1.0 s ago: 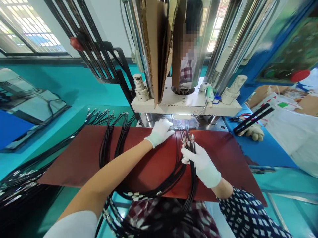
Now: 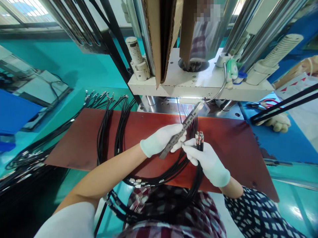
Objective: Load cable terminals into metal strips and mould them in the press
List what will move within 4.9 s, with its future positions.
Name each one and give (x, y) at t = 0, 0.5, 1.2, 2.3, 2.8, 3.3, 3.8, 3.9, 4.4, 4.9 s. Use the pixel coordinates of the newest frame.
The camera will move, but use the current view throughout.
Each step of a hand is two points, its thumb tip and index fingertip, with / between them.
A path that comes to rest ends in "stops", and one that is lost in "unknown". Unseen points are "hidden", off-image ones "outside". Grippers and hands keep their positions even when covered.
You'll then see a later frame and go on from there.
slotted metal strip: (182, 130) (177, 135) (178, 131) (178, 132) (180, 134) (178, 134) stops
bundle of black cables with terminals: (149, 218) (146, 210) (143, 208) (143, 207) (142, 205) stops
left hand: (185, 123)/(182, 137) (182, 127)/(180, 141) (182, 128)/(178, 140) (181, 129)/(178, 141) (185, 135)/(179, 144) (182, 129)/(178, 141) (182, 129)/(177, 141) (182, 129)/(177, 141) (181, 130)/(178, 141) (181, 127)/(178, 139)
right hand: (181, 146)/(183, 150) (172, 152)/(177, 163) (173, 153)/(177, 165) (178, 155)/(181, 159) (172, 155)/(176, 161) (188, 148)/(187, 146) (191, 144)/(183, 149) (193, 141)/(183, 149) (176, 146)/(180, 153) (185, 151)/(184, 143)

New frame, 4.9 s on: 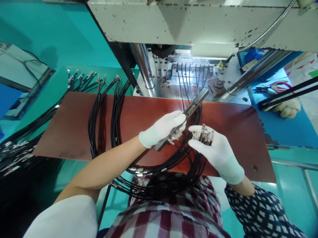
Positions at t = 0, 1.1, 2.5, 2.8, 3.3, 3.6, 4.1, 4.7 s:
slotted metal strip: (183, 118) (189, 122) (187, 121) (189, 124) (182, 129) (184, 128) (185, 128) (179, 128)
bundle of black cables with terminals: (148, 193) (146, 192) (145, 192) (148, 203) (151, 222) (153, 204) (152, 198) (148, 196)
left hand: (187, 113)/(182, 126) (193, 125)/(182, 131) (191, 122)/(183, 130) (195, 125)/(185, 131) (185, 134)/(176, 134) (189, 129)/(181, 136) (188, 134)/(177, 137) (183, 130)/(176, 137)
right hand: (190, 140)/(189, 130) (184, 132)/(185, 137) (197, 145)/(200, 144) (204, 141)/(205, 144) (263, 132)/(243, 137) (196, 129)/(197, 138) (192, 128)/(194, 140) (204, 129)/(194, 127)

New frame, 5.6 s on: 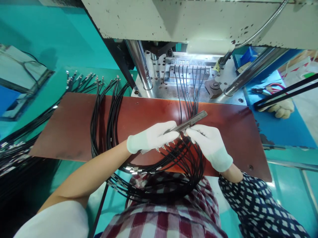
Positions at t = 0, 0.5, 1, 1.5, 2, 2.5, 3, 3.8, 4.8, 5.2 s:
slotted metal strip: (177, 130) (173, 128) (176, 129) (176, 133) (175, 133) (174, 134) (174, 134) (172, 134) stops
bundle of black cables with terminals: (147, 196) (143, 200) (145, 197) (148, 192) (147, 190) (147, 190) (146, 188) (144, 185) (141, 187) (142, 188)
left hand: (179, 134)/(171, 138) (176, 129)/(174, 133) (179, 131)/(179, 134) (180, 133)/(173, 139) (182, 137)/(171, 140) (180, 138)/(169, 140) (181, 136)/(170, 140) stops
right hand: (187, 128)/(189, 139) (202, 146)/(202, 143) (231, 124)/(220, 127) (195, 128)/(197, 142) (194, 128)/(197, 143) (198, 133)/(195, 129) (198, 130)/(197, 134) (190, 135)/(191, 139) (178, 142)/(181, 151) (176, 146)/(178, 143)

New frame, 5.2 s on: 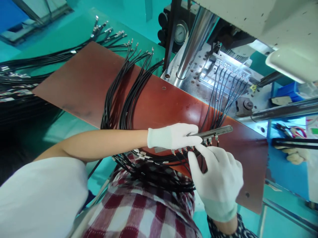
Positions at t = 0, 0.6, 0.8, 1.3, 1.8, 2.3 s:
right hand: (194, 150)/(195, 147) (187, 151)/(188, 151) (183, 151)/(184, 155) (182, 150)/(183, 155) (178, 152)/(175, 159) (209, 144)/(210, 146)

